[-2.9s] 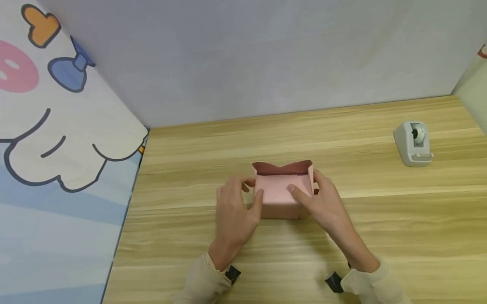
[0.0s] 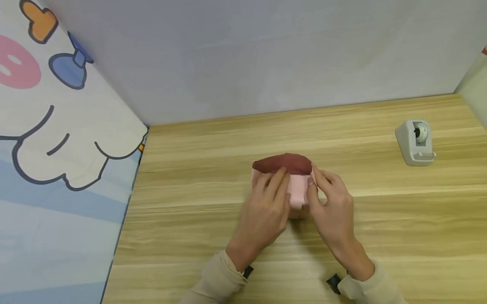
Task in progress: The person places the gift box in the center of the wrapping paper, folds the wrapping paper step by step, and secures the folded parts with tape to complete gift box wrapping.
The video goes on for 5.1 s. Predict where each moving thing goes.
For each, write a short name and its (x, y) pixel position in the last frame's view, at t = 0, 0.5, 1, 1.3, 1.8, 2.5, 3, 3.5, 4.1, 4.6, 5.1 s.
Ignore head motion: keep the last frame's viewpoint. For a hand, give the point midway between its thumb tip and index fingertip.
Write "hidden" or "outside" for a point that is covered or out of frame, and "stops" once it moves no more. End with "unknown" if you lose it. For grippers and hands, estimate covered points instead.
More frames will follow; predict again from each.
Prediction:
left hand: (283, 182) (287, 185) (288, 183) (287, 185) (288, 188) (292, 194) (294, 195) (297, 189) (295, 189) stops
right hand: (304, 173) (302, 176) (300, 179) (297, 182) (307, 182) (302, 189) (299, 194) (304, 191) (302, 186) (304, 192) (301, 191)

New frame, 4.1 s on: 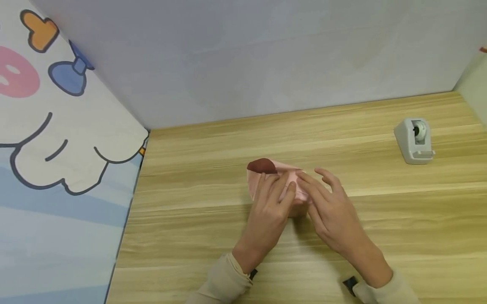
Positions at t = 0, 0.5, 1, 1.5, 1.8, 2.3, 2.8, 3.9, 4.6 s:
right hand: (298, 187) (299, 193) (296, 192) (296, 187) (303, 183) (300, 182) (292, 169) (282, 162) (273, 159)

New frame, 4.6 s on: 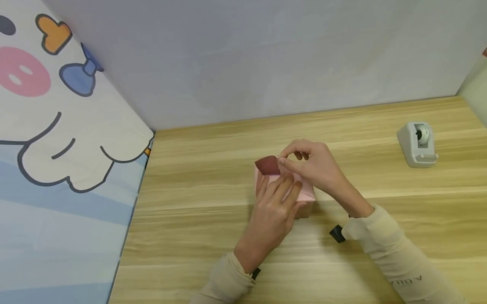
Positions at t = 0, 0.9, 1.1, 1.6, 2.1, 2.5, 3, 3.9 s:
left hand: (296, 191) (294, 191) (294, 190) (291, 191) (291, 194) (290, 192) (257, 186) (251, 183)
right hand: (275, 161) (290, 172) (290, 174) (287, 174) stops

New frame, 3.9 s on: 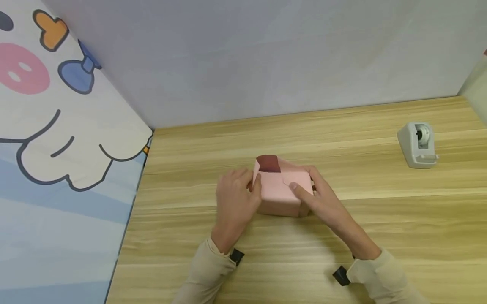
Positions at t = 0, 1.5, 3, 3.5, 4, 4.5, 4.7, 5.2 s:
left hand: (251, 183) (251, 188) (257, 173) (264, 182) (266, 180) (261, 171) (258, 168) (255, 168)
right hand: (287, 176) (286, 177) (268, 185) (267, 188) (268, 187) (269, 183) (267, 183) (264, 181)

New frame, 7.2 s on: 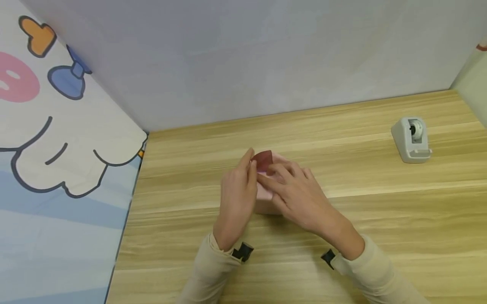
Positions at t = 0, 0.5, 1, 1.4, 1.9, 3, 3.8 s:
left hand: (250, 155) (247, 169) (251, 167) (250, 175) (255, 172) (265, 180) (259, 179)
right hand: (259, 181) (259, 181) (260, 181) (263, 180) (276, 179) (274, 184) (272, 183)

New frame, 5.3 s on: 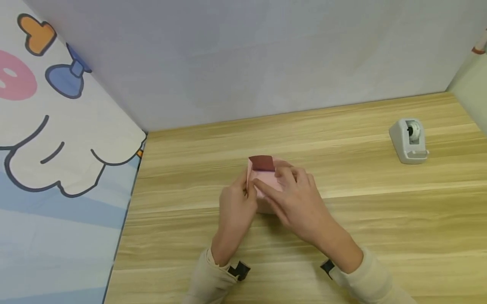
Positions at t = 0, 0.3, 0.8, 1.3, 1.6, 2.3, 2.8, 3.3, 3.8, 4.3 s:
left hand: (250, 173) (250, 175) (253, 182) (256, 187) (253, 188) (253, 195) (255, 191) (262, 187) (267, 186) (267, 186)
right hand: (256, 187) (262, 190) (264, 192) (261, 191) (261, 189) (263, 190) (266, 188) (273, 185) (277, 188) (275, 164)

